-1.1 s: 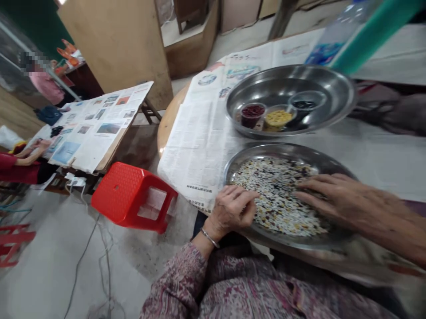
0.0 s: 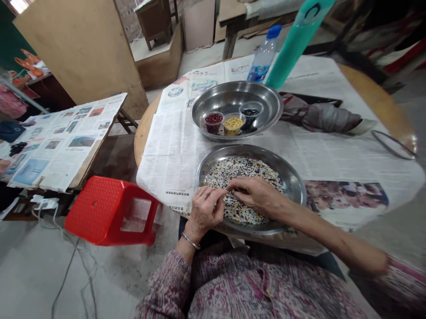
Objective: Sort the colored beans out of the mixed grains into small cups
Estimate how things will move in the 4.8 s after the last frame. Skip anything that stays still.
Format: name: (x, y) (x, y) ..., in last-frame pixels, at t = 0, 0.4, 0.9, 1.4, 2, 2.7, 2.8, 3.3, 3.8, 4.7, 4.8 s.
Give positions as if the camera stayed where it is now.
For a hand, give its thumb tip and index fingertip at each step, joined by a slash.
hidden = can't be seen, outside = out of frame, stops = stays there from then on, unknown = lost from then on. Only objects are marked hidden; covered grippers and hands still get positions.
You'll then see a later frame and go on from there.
left hand: (221, 197)/(228, 194) (216, 194)/(224, 191) (216, 195)/(224, 191) (214, 194)/(223, 189) stops
right hand: (232, 192)/(225, 195) (236, 191)/(223, 191) (242, 203)/(235, 201) (226, 174)/(225, 172) (240, 182)/(229, 184) (258, 214)/(252, 223) (257, 211)/(246, 218) (218, 194)/(211, 190) (237, 181)/(234, 177) (224, 180)/(221, 172) (218, 188)/(215, 181)

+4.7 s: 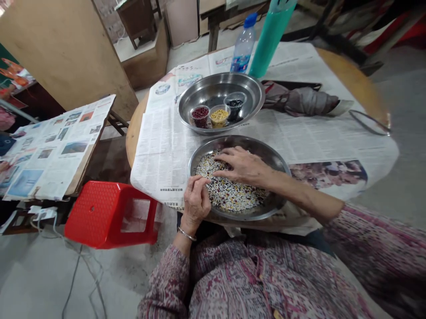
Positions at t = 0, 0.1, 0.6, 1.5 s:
right hand: (216, 173)/(213, 165) (211, 181)/(207, 174) (246, 192)/(240, 199) (221, 169)/(217, 173)

